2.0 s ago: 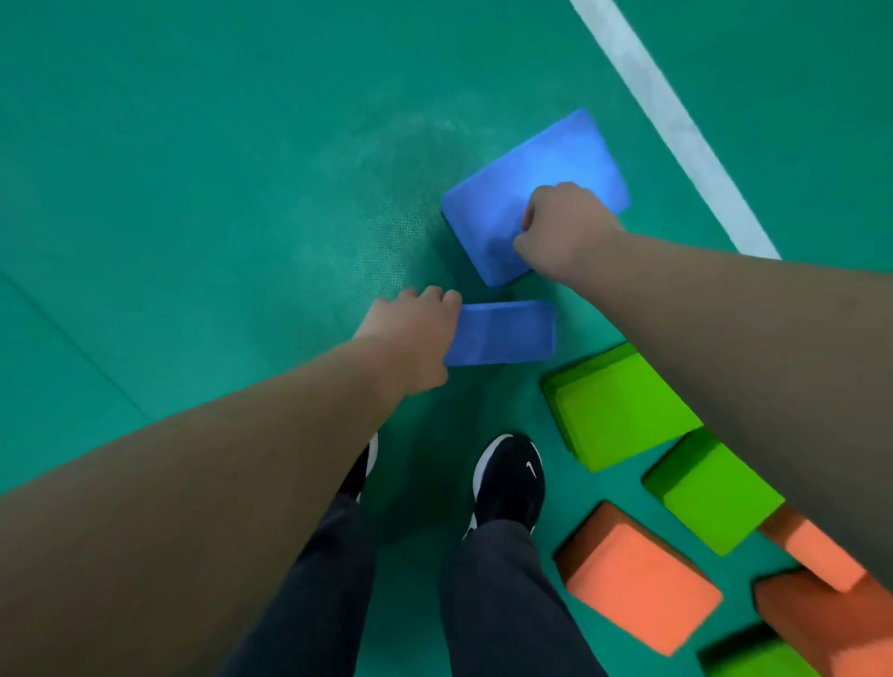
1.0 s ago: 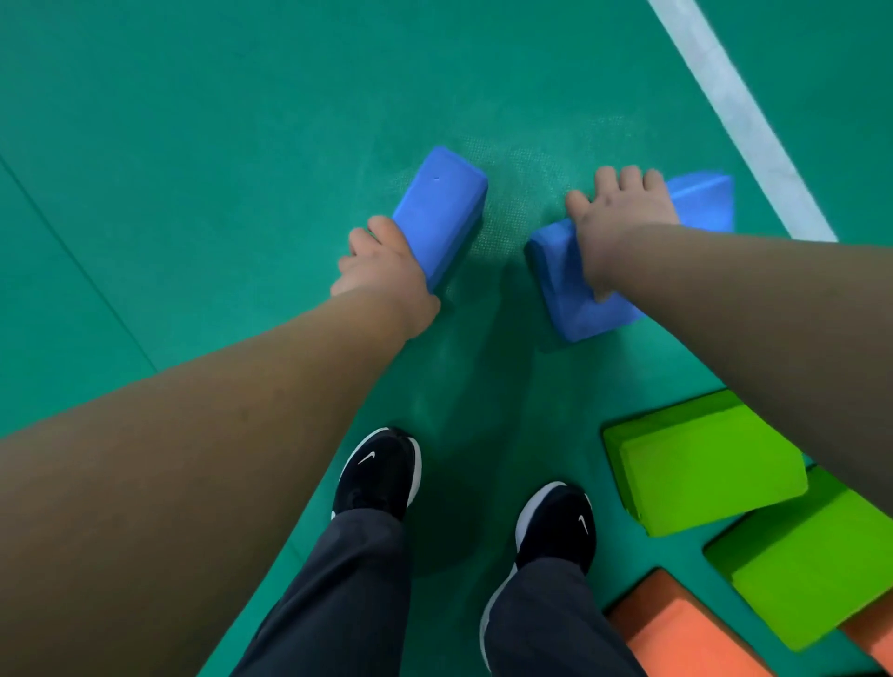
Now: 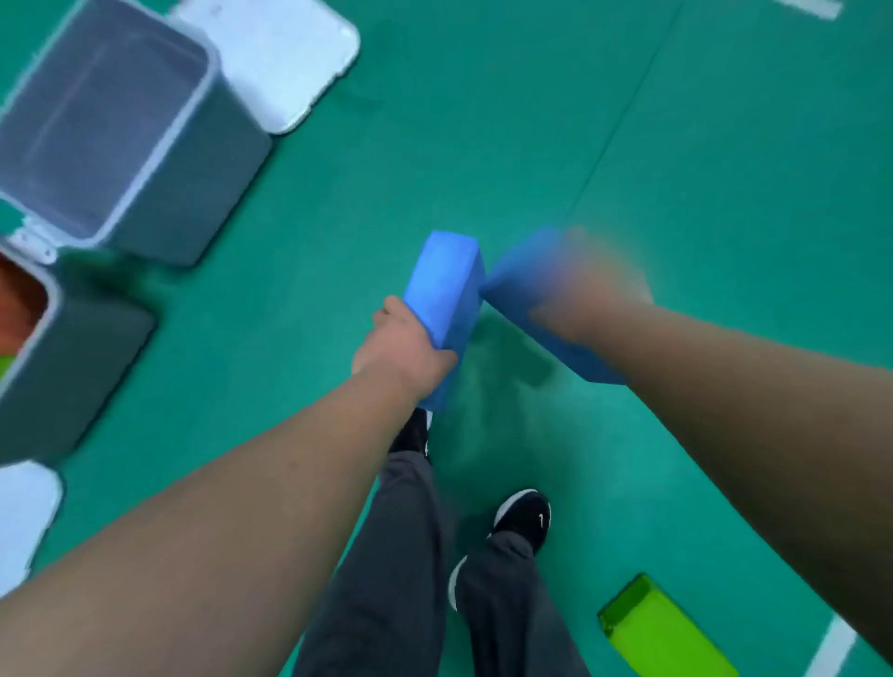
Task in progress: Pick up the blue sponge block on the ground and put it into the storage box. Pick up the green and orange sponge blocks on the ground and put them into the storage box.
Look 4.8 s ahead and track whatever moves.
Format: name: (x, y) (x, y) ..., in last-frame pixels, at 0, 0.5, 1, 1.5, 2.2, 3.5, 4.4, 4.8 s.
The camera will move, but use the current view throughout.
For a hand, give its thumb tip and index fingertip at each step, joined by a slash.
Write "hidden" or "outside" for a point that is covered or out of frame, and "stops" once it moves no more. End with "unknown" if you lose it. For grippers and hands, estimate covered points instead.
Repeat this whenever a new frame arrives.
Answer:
blue sponge block: (442, 310) (123, 382) outside outside (106, 181) stops
blue sponge block: (561, 304) (190, 326) (15, 232) (67, 90) (167, 161) stops
left hand: (450, 354)/(403, 325) (75, 406)/(18, 419) outside outside (62, 154)/(74, 157) (347, 512)/(346, 509) outside (601, 649)/(586, 636)
right hand: (538, 308)/(568, 265) (103, 350)/(114, 293) outside outside (115, 124)/(136, 114) (336, 565)/(359, 566) outside outside

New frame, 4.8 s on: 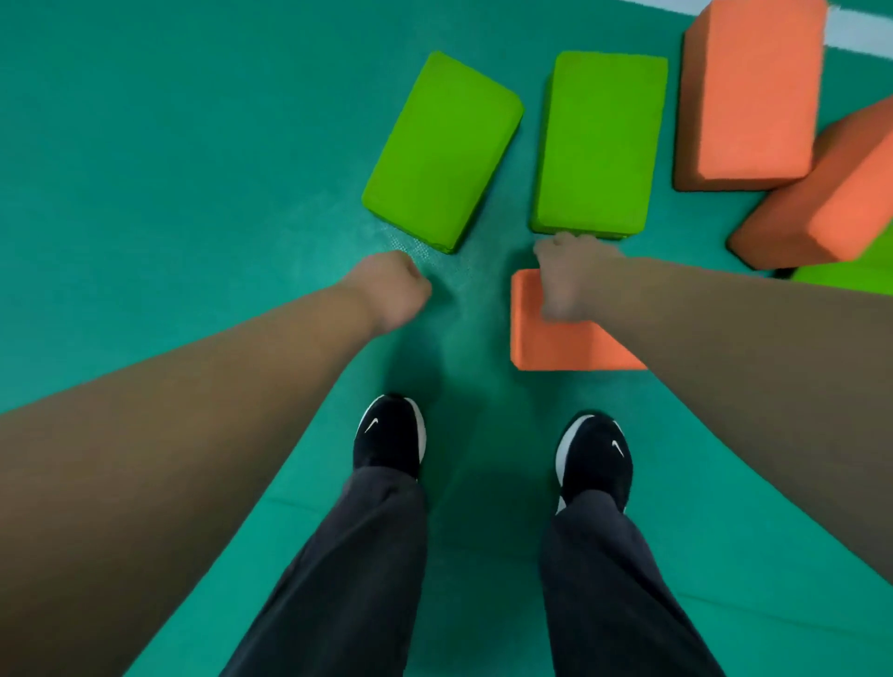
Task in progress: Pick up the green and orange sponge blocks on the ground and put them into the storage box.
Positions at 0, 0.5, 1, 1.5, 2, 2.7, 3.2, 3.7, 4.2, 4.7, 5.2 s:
green sponge block: (442, 151) (442, 151) (447, 145) (409, 162) (276, 366) outside outside outside stops
orange sponge block: (575, 324) (589, 327) (547, 227) (545, 242) (399, 304) outside outside outside stops
left hand: (414, 286)/(413, 305) (449, 326)/(452, 337) (402, 213)/(365, 194) (422, 199)/(363, 211) (207, 405)/(195, 433) outside outside outside outside outside (681, 84)/(649, 136)
right hand: (546, 304)/(547, 264) (561, 354)/(573, 276) (509, 245)/(541, 176) (524, 265)/(547, 205) (341, 359)/(340, 273) outside outside outside outside (279, 547)/(314, 489) (852, 84)/(854, 108)

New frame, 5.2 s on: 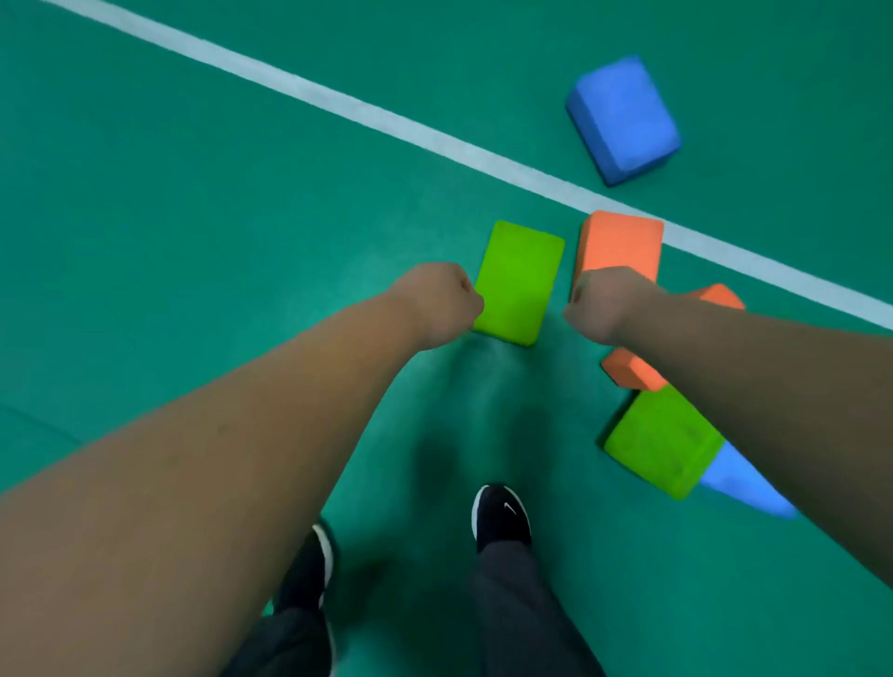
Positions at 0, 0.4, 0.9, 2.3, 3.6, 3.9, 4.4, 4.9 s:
green sponge block: (518, 282) (518, 282) (512, 282) (341, 298) outside outside outside outside
orange sponge block: (618, 254) (618, 254) (618, 254) (458, 276) outside outside outside outside
left hand: (467, 298)/(462, 313) (527, 289)/(513, 295) (528, 290)/(538, 224) (344, 320)/(312, 247) outside outside outside outside
right hand: (571, 302)/(587, 309) (618, 334)/(625, 344) (609, 283)/(619, 264) (439, 287)/(438, 225) outside outside outside outside

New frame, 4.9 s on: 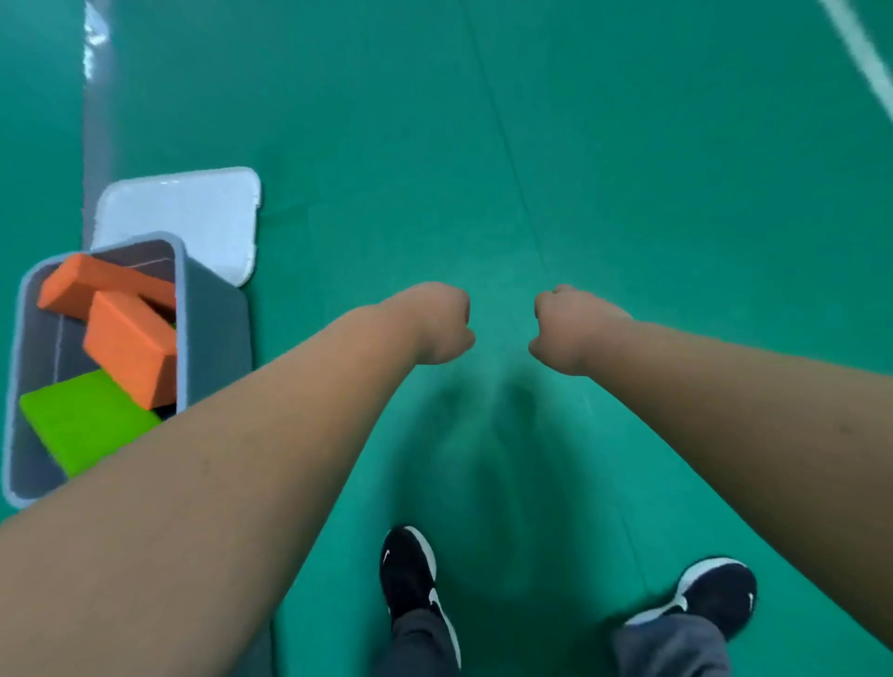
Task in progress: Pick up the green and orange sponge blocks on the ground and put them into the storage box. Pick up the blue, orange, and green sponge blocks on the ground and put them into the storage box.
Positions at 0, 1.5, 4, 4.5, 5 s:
left hand: (462, 330)/(452, 323) outside outside outside outside
right hand: (542, 335)/(546, 318) outside unknown

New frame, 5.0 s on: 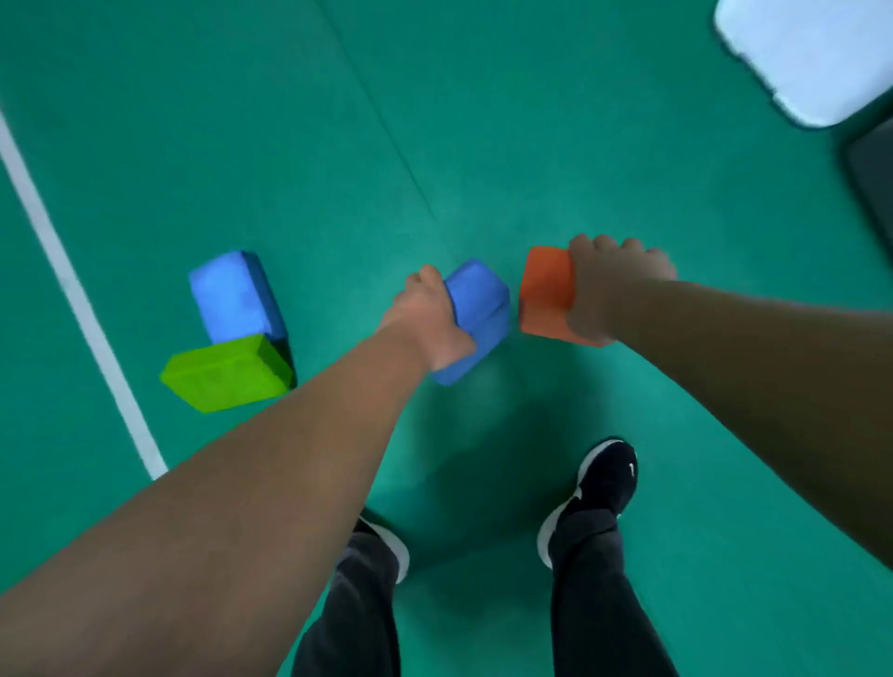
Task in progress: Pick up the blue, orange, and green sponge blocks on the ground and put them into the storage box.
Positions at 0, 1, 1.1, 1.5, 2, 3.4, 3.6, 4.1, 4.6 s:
blue sponge block: (470, 320) outside outside outside outside outside outside hidden hidden
orange sponge block: (561, 295) outside outside outside outside outside outside hidden hidden
left hand: (462, 342)/(438, 301) outside outside outside outside outside outside (714, 253)/(708, 248) (322, 285)/(325, 284)
right hand: (582, 315)/(583, 264) outside outside outside outside outside outside (823, 145)/(810, 123) (326, 155)/(333, 146)

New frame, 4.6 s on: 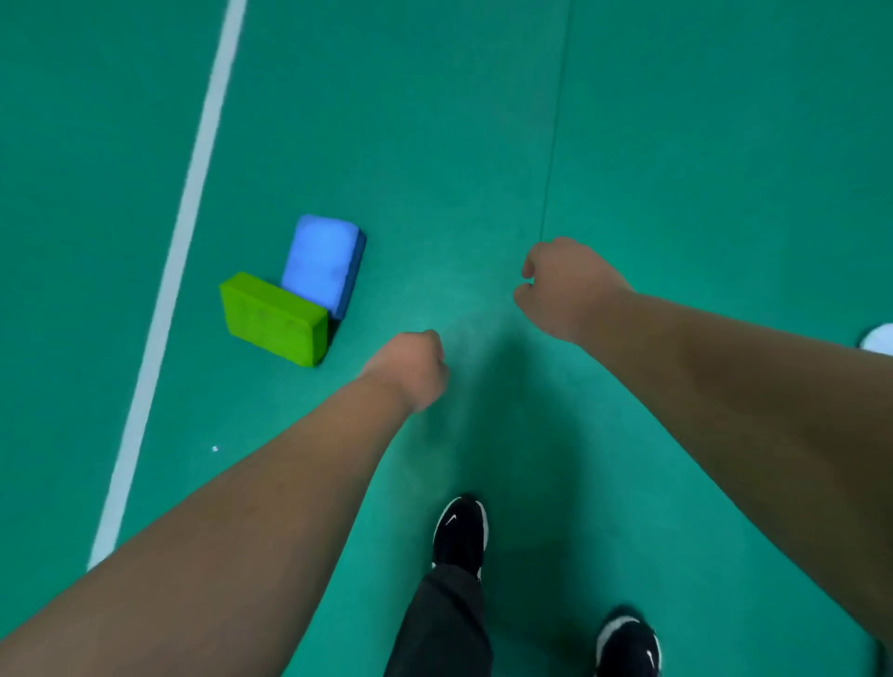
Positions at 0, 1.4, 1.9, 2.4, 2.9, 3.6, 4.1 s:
green sponge block: (275, 320) (289, 321) (287, 331) (269, 350) outside outside outside
blue sponge block: (324, 264) (324, 264) (343, 272) (321, 263) outside hidden hidden
left hand: (433, 363)/(433, 357) (272, 318)/(276, 283) (270, 328)/(273, 302) (242, 335)/(197, 323) outside unknown
right hand: (527, 288)/(534, 276) (312, 264)/(305, 255) (333, 288)/(307, 257) (286, 281)/(291, 240) outside unknown

